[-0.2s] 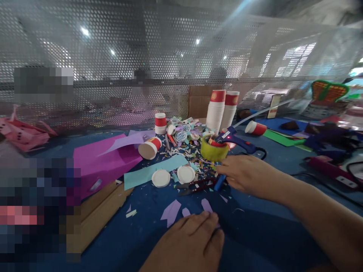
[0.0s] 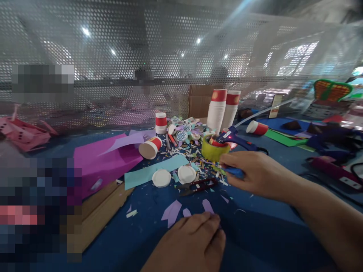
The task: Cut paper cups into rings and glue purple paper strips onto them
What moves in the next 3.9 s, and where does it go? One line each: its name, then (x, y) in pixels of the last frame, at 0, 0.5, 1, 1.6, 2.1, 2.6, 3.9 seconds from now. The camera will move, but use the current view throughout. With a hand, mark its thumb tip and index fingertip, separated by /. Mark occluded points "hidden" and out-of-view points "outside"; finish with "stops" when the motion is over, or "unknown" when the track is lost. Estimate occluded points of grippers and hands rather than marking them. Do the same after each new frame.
blue pen: (233, 171) (227, 189) (223, 192) stops
left hand: (220, 244)/(226, 233) (222, 239)/(225, 229) (223, 238)/(225, 230) (224, 235)/(225, 228) (225, 235)/(226, 230) (224, 239)/(226, 230) (227, 242)/(226, 230)
right hand: (230, 174)/(227, 175) (219, 196)/(221, 197) (217, 199)/(220, 200) (219, 197)/(221, 198) (219, 198)/(223, 199) (219, 199)/(223, 200) (217, 199)/(221, 202)

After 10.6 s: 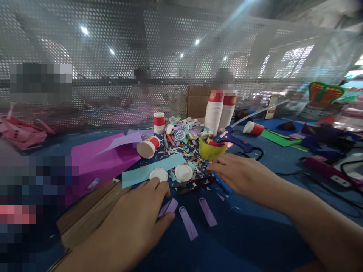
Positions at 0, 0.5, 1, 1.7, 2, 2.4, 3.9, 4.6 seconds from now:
white paper cup bottom: (159, 175) (159, 175) (160, 177) (155, 181) (159, 177) (169, 179) (154, 185) (153, 188)
white paper cup bottom: (184, 173) (184, 173) (184, 173) (188, 161) (186, 166) (182, 176) (181, 191) (181, 191)
left hand: (170, 212)/(168, 202) (165, 207)/(160, 217) (157, 175)/(156, 180) (149, 171)/(148, 176) (159, 167)/(155, 163) (174, 178)/(173, 165) (159, 175)/(160, 173) (161, 178)/(166, 169)

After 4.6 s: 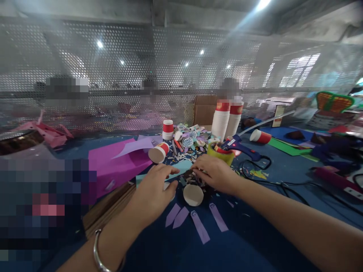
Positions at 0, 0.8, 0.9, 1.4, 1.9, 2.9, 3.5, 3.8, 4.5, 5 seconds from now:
dark blue hot glue gun: (238, 145) (238, 145) (238, 145) (235, 141) (235, 142) (250, 120) (251, 119) (240, 135) (216, 161) (217, 161)
small brown cardboard piece: (188, 175) (185, 174) (184, 172) (179, 168) stops
left hand: (175, 181)/(179, 173) (194, 174)/(189, 175) (192, 172)/(186, 173) (183, 167)/(177, 167) (185, 174)/(172, 159) (177, 167)/(171, 168) (185, 174)/(176, 165) (181, 169)/(172, 163) (186, 172)/(177, 166) (186, 172)/(178, 166)
right hand: (194, 170)/(191, 173) (200, 171)/(202, 178) (206, 165)/(208, 171) (237, 143)/(238, 146) (237, 148)/(240, 145) (242, 131)/(249, 132) (240, 135)/(252, 142) (227, 148)/(239, 161) (212, 170)/(230, 184) (214, 170)/(237, 182)

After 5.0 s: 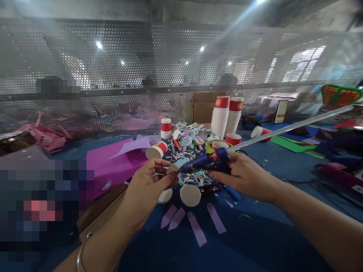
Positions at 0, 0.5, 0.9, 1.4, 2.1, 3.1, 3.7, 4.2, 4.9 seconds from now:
dark blue hot glue gun: (212, 161) (213, 161) (213, 161) (213, 163) (236, 131) (229, 140) (234, 142) stops
small brown cardboard piece: (172, 170) (172, 170) (172, 170) (171, 169) (169, 166) (171, 167) (178, 173) (178, 178) (186, 189)
purple paper strip with rounded tip: (217, 218) (217, 218) (217, 218) (217, 218) (217, 218) (217, 218) (217, 218) (211, 215) (196, 186)
left hand: (180, 173)/(172, 166) (181, 174)/(172, 166) (180, 172)/(172, 166) (179, 174)/(172, 166) (172, 168)/(165, 161) (176, 169)/(170, 164) (180, 176)/(178, 168) (184, 180)/(181, 174) (198, 194)/(192, 185)
right hand: (210, 170)/(234, 183) (210, 170)/(231, 180) (212, 170)/(232, 179) (213, 169)/(234, 181) (227, 139)/(243, 145) (234, 140)/(237, 139) (217, 216)/(212, 205) (215, 211)/(218, 208) (196, 186)/(206, 180)

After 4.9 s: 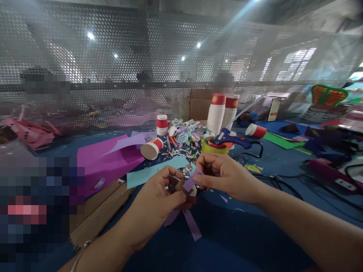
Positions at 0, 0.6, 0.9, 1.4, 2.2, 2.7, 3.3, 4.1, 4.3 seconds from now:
purple paper strip with rounded tip: (191, 182) (191, 182) (192, 182) (191, 182) (195, 180) (196, 182) (183, 178) (167, 168) (163, 166)
left hand: (194, 191)/(187, 181) (196, 187)/(187, 185) (195, 186)/(185, 186) (196, 187)/(184, 189) (198, 189)/(187, 184) (197, 188)/(188, 187) (194, 187)/(189, 184) (178, 172)/(180, 170) (174, 170)/(177, 168)
right hand: (191, 182)/(202, 177) (191, 182)/(201, 177) (191, 181)/(199, 177) (191, 183)/(199, 178) (190, 193)/(193, 190) (190, 195)/(195, 192) (191, 189)/(193, 189) (221, 142)/(222, 145) (227, 139)/(231, 139)

